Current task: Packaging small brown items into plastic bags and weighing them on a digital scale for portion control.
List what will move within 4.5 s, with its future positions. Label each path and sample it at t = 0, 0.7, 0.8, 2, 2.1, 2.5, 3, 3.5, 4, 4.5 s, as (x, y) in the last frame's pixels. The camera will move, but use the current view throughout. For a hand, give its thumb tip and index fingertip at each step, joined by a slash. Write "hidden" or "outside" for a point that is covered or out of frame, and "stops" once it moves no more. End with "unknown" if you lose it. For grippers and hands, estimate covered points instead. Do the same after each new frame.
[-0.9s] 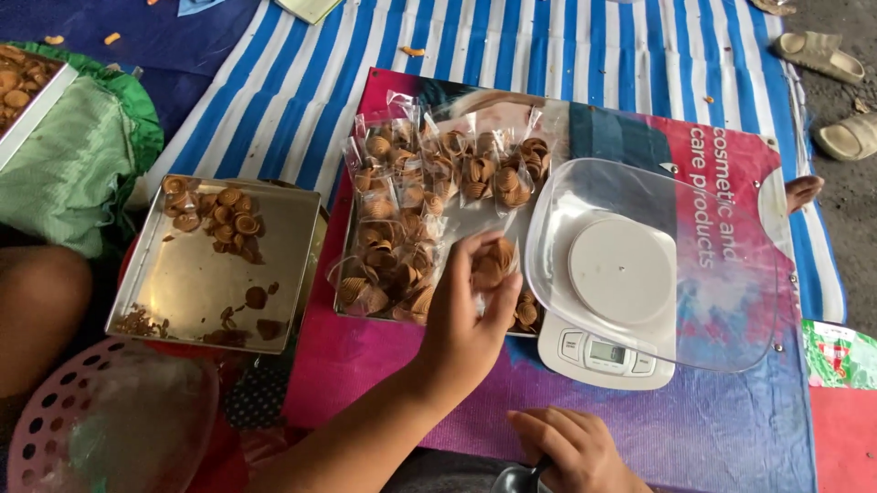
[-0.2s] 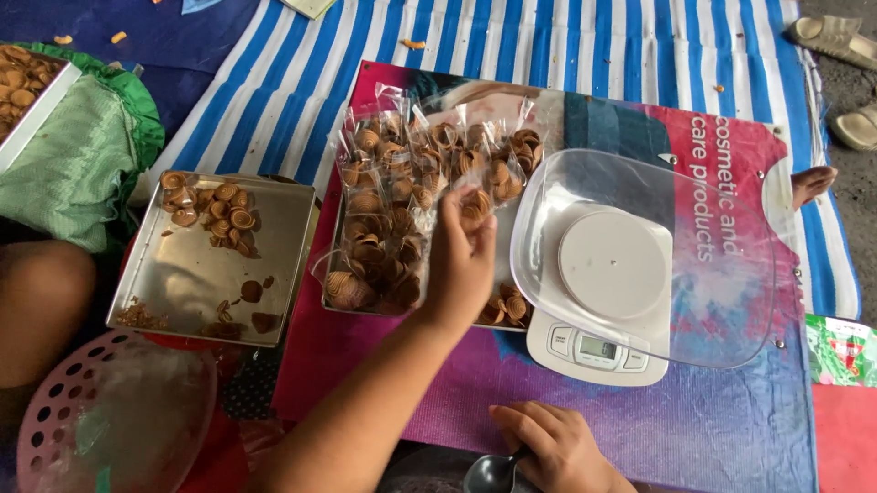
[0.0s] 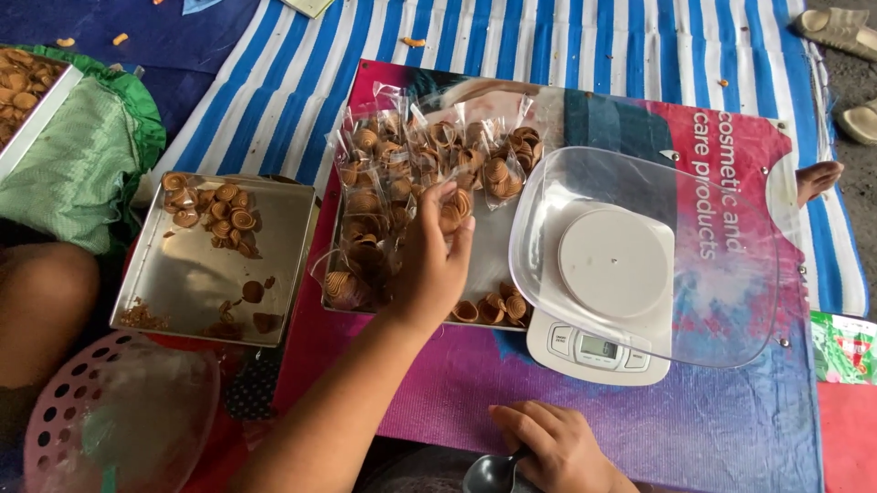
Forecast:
clear plastic bag of brown snacks: (454, 210) (470, 196) (473, 197) (498, 173) (497, 172) (495, 167) (493, 167) (495, 171) stops
dark metal scoop: (491, 474) (487, 473) (489, 472) (489, 470) (489, 470) (492, 471) (489, 470) (490, 467) (496, 468) (522, 481)
left hand: (470, 222)/(454, 190) (490, 208)/(471, 178) (494, 205)/(474, 177) (517, 195)/(500, 173) (518, 195)/(503, 182) (519, 203)/(529, 191) (527, 191)/(529, 203) (499, 206)/(519, 208) (489, 193)/(496, 186) (280, 282)/(255, 245)

